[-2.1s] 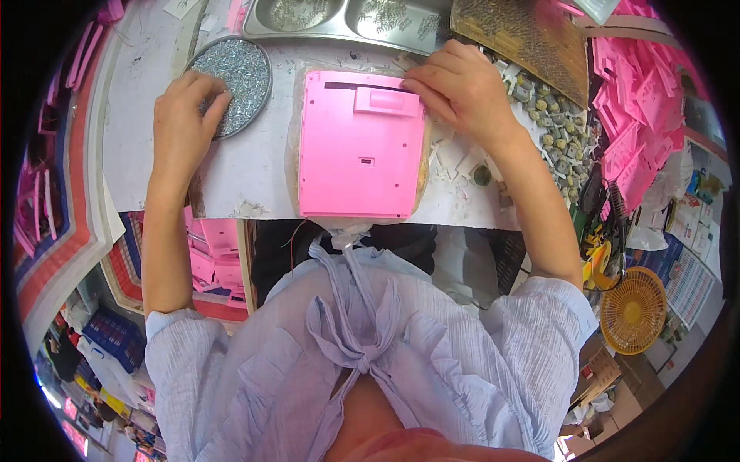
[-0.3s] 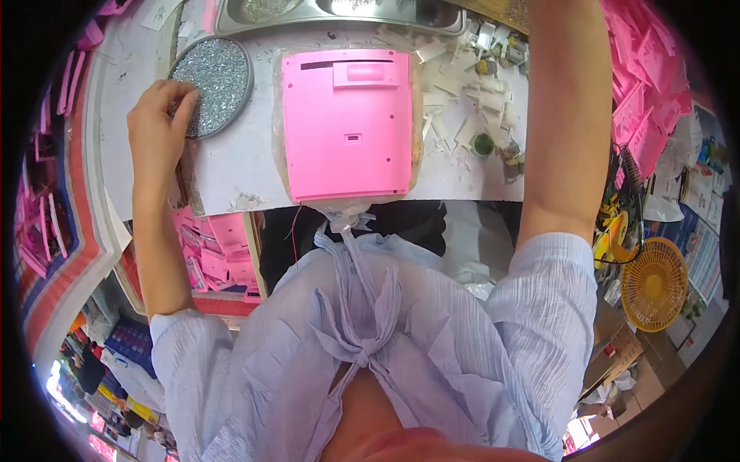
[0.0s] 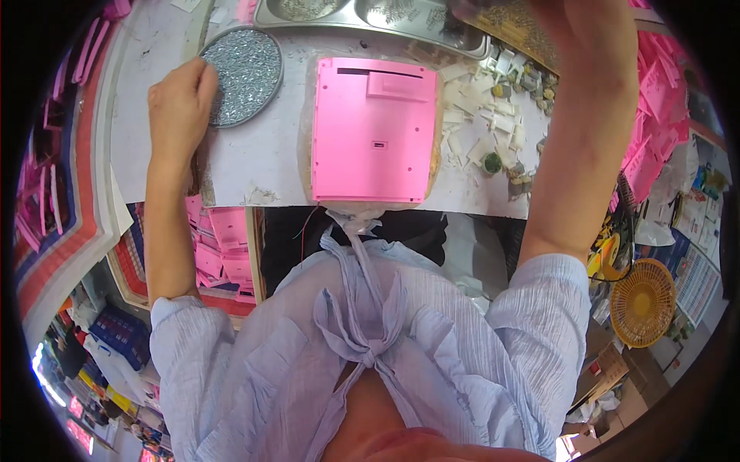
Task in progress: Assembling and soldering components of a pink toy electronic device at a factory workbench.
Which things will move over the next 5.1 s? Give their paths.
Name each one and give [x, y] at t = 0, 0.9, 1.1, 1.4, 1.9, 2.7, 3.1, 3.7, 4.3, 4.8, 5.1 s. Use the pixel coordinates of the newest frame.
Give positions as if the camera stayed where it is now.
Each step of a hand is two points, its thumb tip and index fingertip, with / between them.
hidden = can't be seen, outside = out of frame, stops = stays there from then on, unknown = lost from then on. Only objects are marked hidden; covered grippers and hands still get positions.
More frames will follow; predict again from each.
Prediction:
gray electric screwdriver: hidden [571, 258] [570, 234] [585, 230] [563, 273] [556, 279] [554, 239] [601, 88] [579, 43] [508, 183] [500, 191]
left hand: [211, 66]/[203, 73] [366, 201]/[377, 167] [342, 144]/[341, 88] [245, 71]/[240, 66] [224, 58]/[223, 55] [361, 170]/[359, 162] [365, 171]/[361, 166] [365, 174]/[361, 170] [365, 172]/[362, 169] [358, 160]/[358, 148] [360, 160]/[361, 149]

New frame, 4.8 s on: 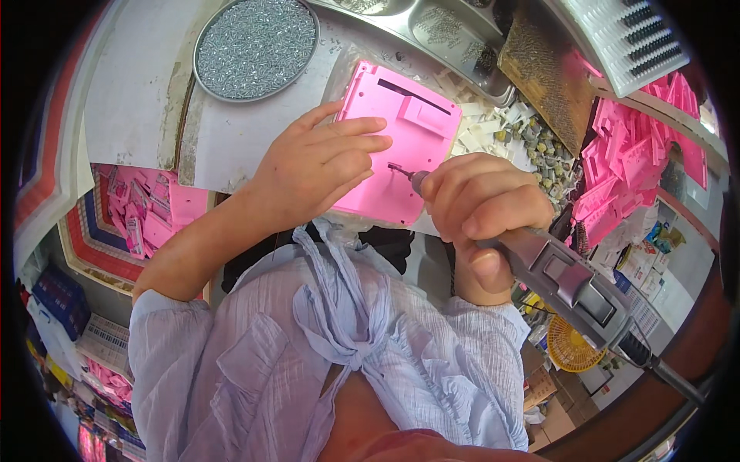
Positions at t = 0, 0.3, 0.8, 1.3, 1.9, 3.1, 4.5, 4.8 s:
gray electric screwdriver: [538, 260] [530, 264] [569, 264] [569, 106] [559, 167] [551, 74] [552, 229] [521, 256]
left hand: [361, 172]/[367, 162] [362, 173]/[368, 163] [362, 171]/[368, 161] [348, 160]/[349, 155] [343, 138]/[340, 129] [360, 161]/[356, 153] [343, 148]/[349, 134] [335, 156]/[337, 141]
right hand: [479, 287]/[477, 231] [460, 265]/[468, 228] [528, 286]/[527, 228] [522, 113]/[501, 56] [525, 243]/[498, 147] [489, 58]/[480, 28] [511, 270]/[481, 190] [465, 325]/[445, 194]

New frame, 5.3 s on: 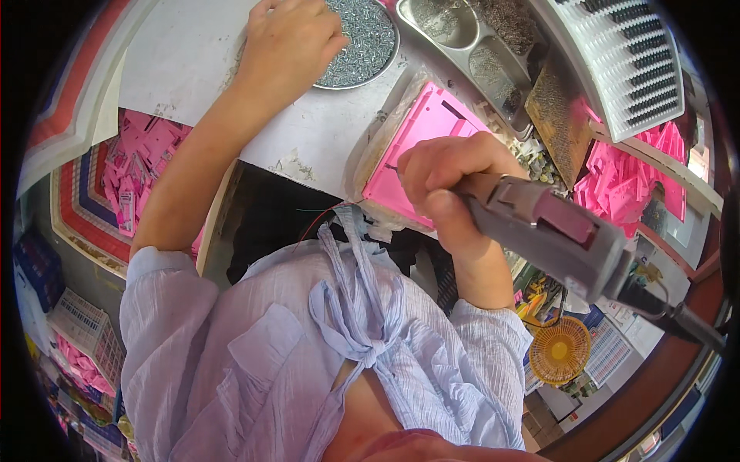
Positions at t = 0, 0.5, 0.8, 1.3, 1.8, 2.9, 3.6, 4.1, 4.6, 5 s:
closed pink toy casing: [425, 150] [425, 150] [425, 150] [425, 150] [425, 150] [445, 153] hidden hidden hidden hidden
gray electric screwdriver: [526, 219] [578, 252] [566, 273] [496, 284] [601, 274] [597, 295] [618, 241] [623, 218] [623, 185] [631, 131]
left hand: [335, 43]/[324, 42] [377, 181]/[376, 168] [382, 195]/[388, 185] [370, 217]/[411, 171] [402, 211]/[439, 188] [442, 132]/[456, 103] [129, 127]/[118, 118] unknown
right hand: [414, 195]/[438, 180] [551, 267]/[539, 222] [543, 300]/[531, 253] [406, 260]/[425, 238] [596, 262]/[596, 239] [591, 298]/[593, 270] [607, 241]/[604, 204] [605, 215]/[621, 169] [584, 193]/[618, 177] [571, 204]/[606, 186]

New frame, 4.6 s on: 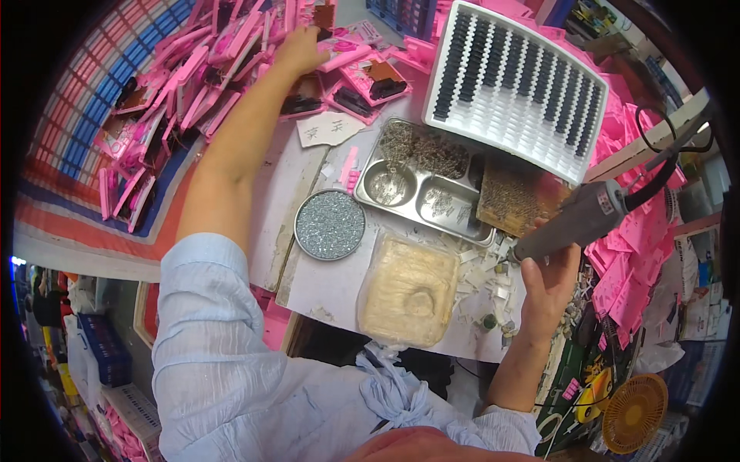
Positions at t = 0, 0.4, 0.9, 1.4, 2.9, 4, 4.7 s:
gray electric screwdriver: [572, 222] [549, 171] stops
pink toy shell with circuit board: [376, 76] [392, 88] [393, 60] [350, 96] [412, 291] stops
left hand: [324, 53]/[315, 29] [379, 103]/[389, 81] [394, 75]/[388, 50] [314, 65]/[341, 64] [406, 343]/[429, 328] [348, 351]/[353, 341] [360, 337]/[364, 326]
right hand: [523, 260]/[562, 220] [524, 275]/[559, 237] [507, 298]/[533, 259] [386, 232]/[433, 154] [409, 389]/[389, 354] [366, 338]/[373, 326] [556, 118]/[556, 110]

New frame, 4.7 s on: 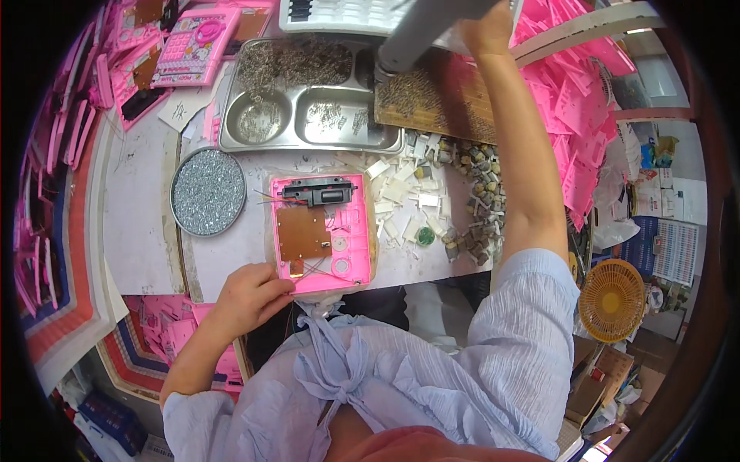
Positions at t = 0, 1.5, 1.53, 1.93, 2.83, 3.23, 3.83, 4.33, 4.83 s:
white plastic tab with stem: hidden [400, 192] [402, 192] [432, 211] [359, 269] [383, 280] [399, 255] [349, 241] [350, 240]
left hand: [289, 300]/[287, 288] [314, 158]/[309, 150] [322, 139]/[317, 132] [340, 112]/[339, 108] [321, 261]/[323, 250] [348, 226]/[345, 215] [349, 234]/[346, 225] [323, 234]/[323, 228] [325, 235]/[324, 230]
right hand: outside [409, 201]/[412, 189] [412, 201]/[416, 189] [429, 218]/[436, 208] [367, 281]/[368, 264] [386, 294]/[389, 270] [400, 268]/[408, 248] [364, 252]/[362, 236] [360, 250]/[362, 233]

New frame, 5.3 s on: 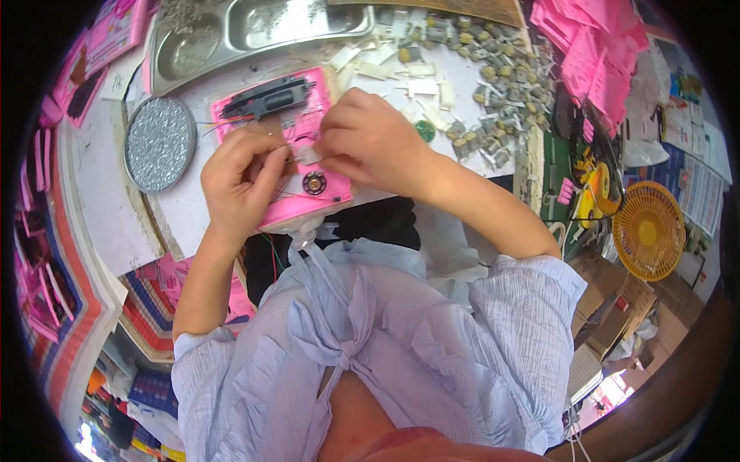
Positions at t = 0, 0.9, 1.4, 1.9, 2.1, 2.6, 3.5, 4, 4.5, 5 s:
small gray cylindrical part with yellow top: hidden [362, 107] [432, 162] [439, 161] [441, 162] [463, 137] [421, 135] [346, 173] [349, 187] [334, 212]
left hand: [280, 149]/[278, 144] [368, 123]/[352, 114] [408, 71]/[394, 65] outside outside outside [342, 196]/[346, 181] [332, 197]/[330, 166] [333, 207]/[328, 188] [317, 215]/[308, 203]
right hand: [327, 166]/[318, 146] [377, 127]/[375, 99] [432, 184]/[428, 143] [438, 184]/[437, 139] [440, 184]/[440, 141] [462, 156]/[465, 119] [420, 161]/[413, 117] [351, 194]/[333, 151] [354, 203]/[346, 160] [340, 225]/[327, 207]

